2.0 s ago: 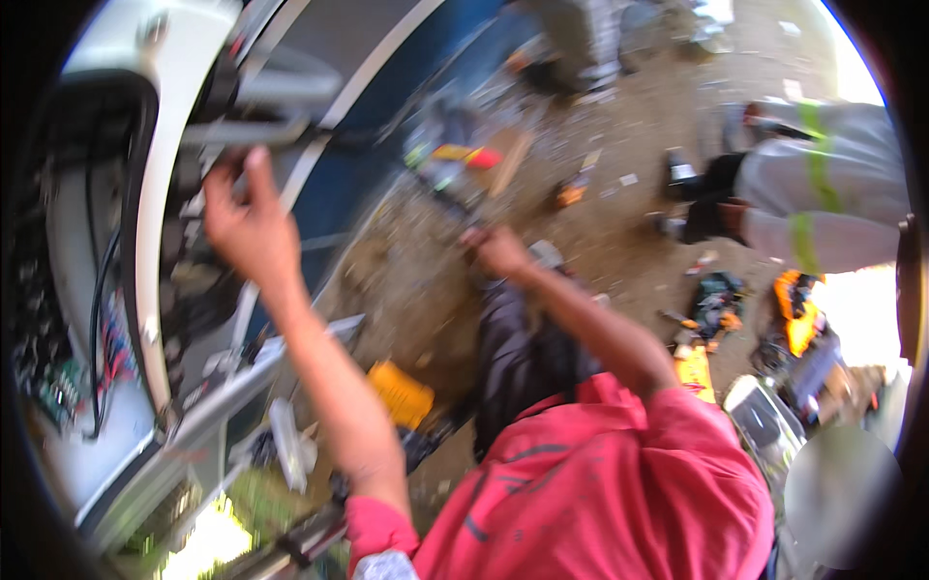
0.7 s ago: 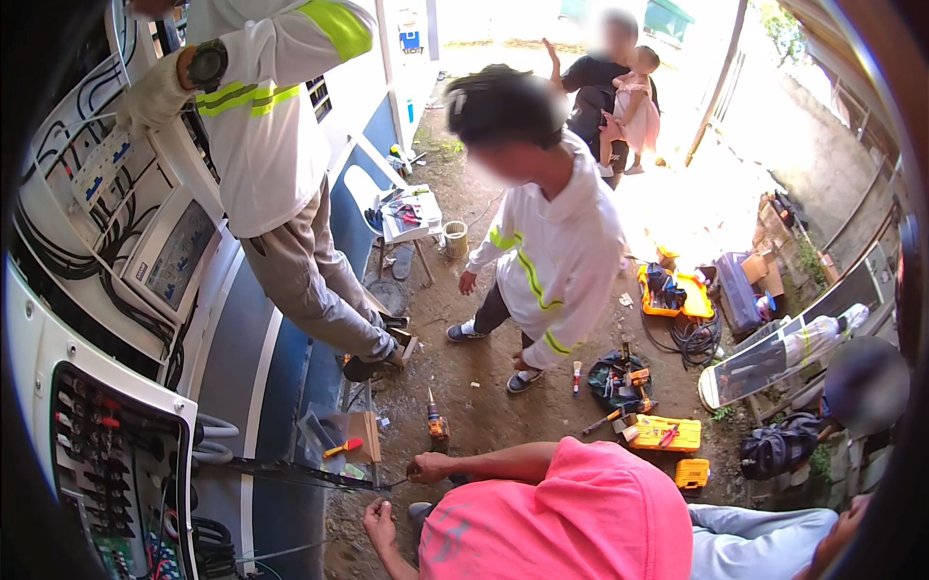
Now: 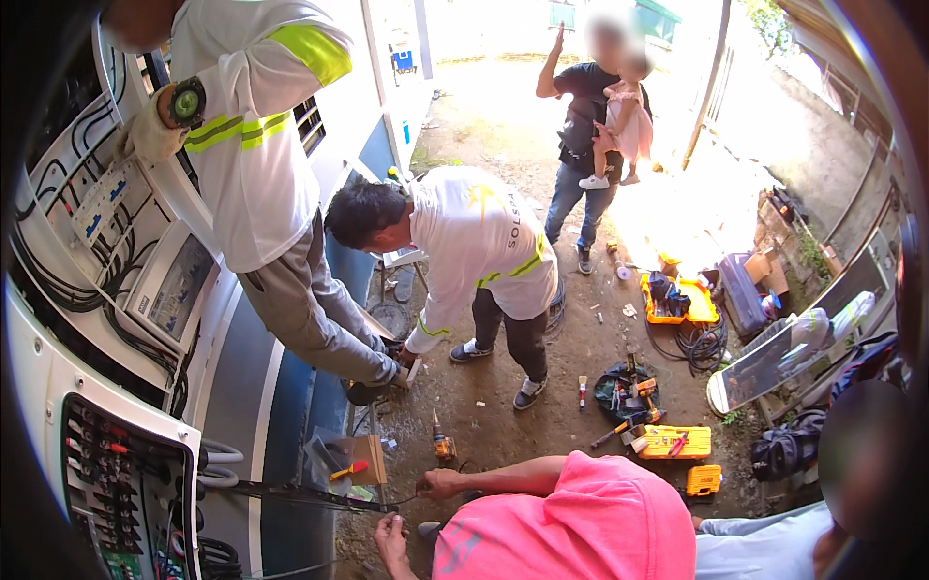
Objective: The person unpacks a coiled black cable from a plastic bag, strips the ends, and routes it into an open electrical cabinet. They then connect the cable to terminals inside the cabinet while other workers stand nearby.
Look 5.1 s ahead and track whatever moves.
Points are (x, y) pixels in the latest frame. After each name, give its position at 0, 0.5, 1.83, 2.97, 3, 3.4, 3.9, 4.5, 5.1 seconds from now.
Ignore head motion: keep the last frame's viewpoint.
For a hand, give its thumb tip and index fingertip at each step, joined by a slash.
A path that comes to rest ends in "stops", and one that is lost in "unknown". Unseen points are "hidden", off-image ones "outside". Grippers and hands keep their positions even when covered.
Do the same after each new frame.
left hand: (398, 518)/(395, 514) (399, 515)/(398, 512) (258, 432)/(239, 413) (379, 516)/(387, 514) (380, 516)/(388, 514) (374, 518)/(378, 514) (370, 524)/(375, 520) (360, 526)/(366, 524) (329, 556)/(332, 551)
right hand: (420, 497)/(418, 493) (420, 496)/(418, 492) (416, 492)/(416, 489) (416, 512)/(413, 511) (417, 511)/(417, 510) (439, 497)/(435, 493) (484, 462)/(482, 461) (494, 430)/(491, 428) (528, 379)/(534, 380)

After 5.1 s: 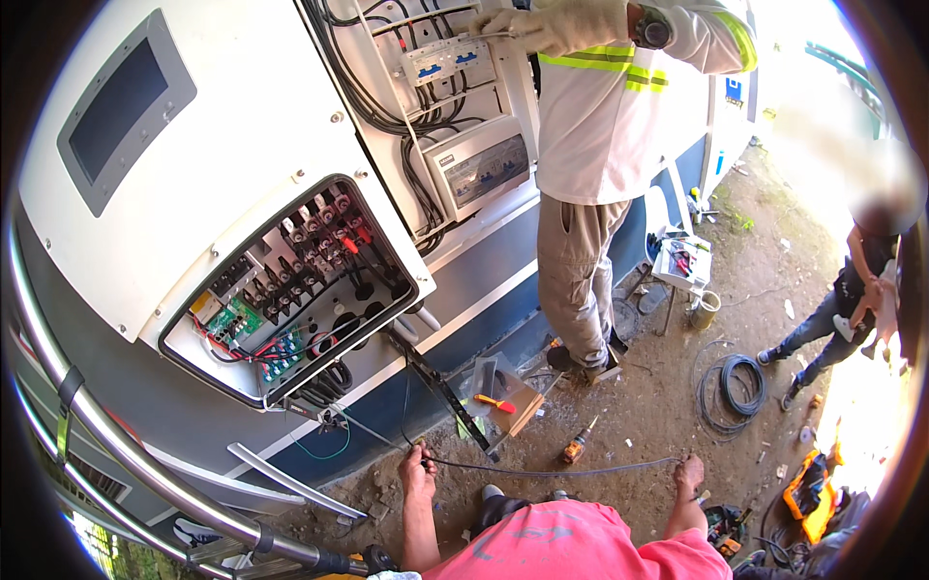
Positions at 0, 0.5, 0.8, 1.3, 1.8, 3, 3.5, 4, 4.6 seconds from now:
thin black cable with connector: (511, 473) (523, 479) (538, 494) (596, 508) (585, 490) (533, 474) (536, 485) (597, 515) hidden
left hand: (417, 447)/(424, 446) (438, 449)/(446, 447) (443, 448)/(448, 448) (444, 443)/(447, 446) (459, 432)/(461, 434) (361, 388)/(320, 375) (359, 395)/(316, 377) (397, 417)/(383, 408) (547, 483)/(553, 473)
right hand: (683, 457)/(686, 461) (711, 423)/(689, 421) (687, 413)/(677, 414) (683, 423)/(659, 430) (657, 452)/(658, 451) (624, 479)/(620, 476) (626, 501)/(621, 497) (617, 498)/(614, 494) (627, 476)/(628, 479)

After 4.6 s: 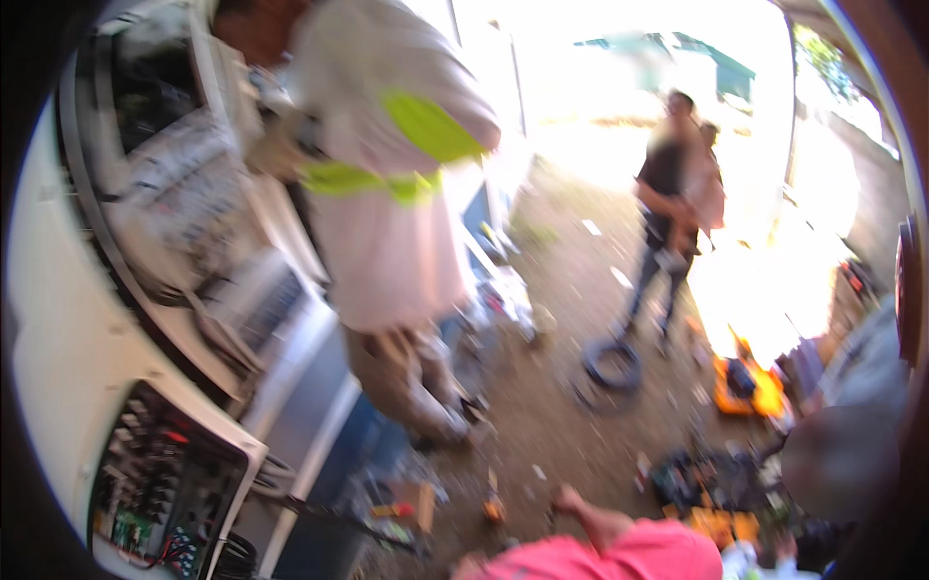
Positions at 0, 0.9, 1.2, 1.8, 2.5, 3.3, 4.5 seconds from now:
left hand: (483, 549)/(483, 538) (448, 502)/(449, 498) (451, 507)/(453, 505) (480, 237)/outside unknown
right hand: (551, 500)/(554, 502) (490, 478)/(492, 490) (512, 472)/(512, 481) (491, 485)/(492, 489) (480, 480)/(483, 475) (445, 482)/(447, 480) (442, 492)/(438, 500)

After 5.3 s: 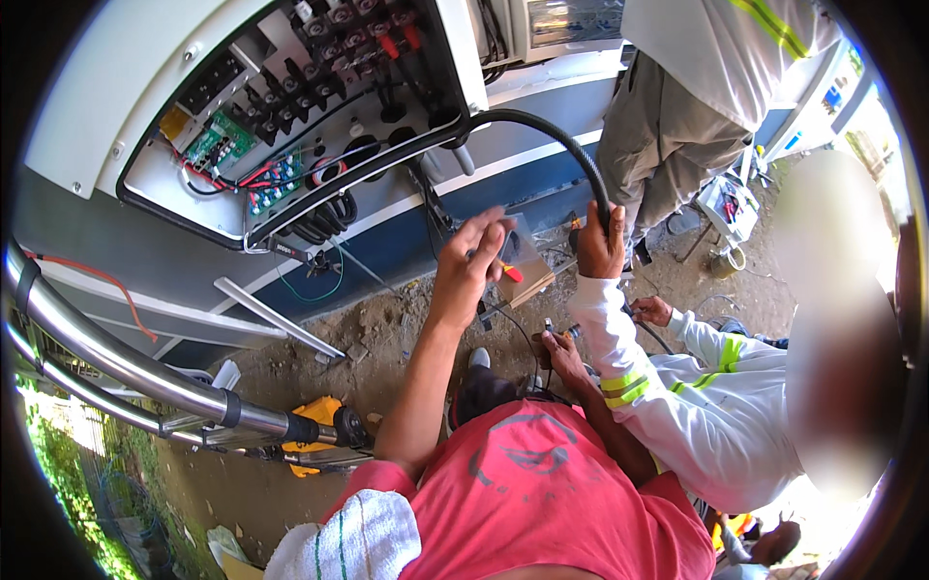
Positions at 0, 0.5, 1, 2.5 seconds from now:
thin black cable with connector: (520, 328) (529, 369) (536, 327) (567, 355)
black corrugated flexible conduit: (588, 167) (515, 228) (535, 254) (556, 300)
left hand: (495, 225)/(501, 214) (503, 209)/(511, 191) (497, 340)/(518, 323) (533, 375)/(529, 354)
right hand: (627, 227)/(606, 222) (533, 355)/(531, 368) (538, 369)/(537, 354) (557, 387)/(562, 371)

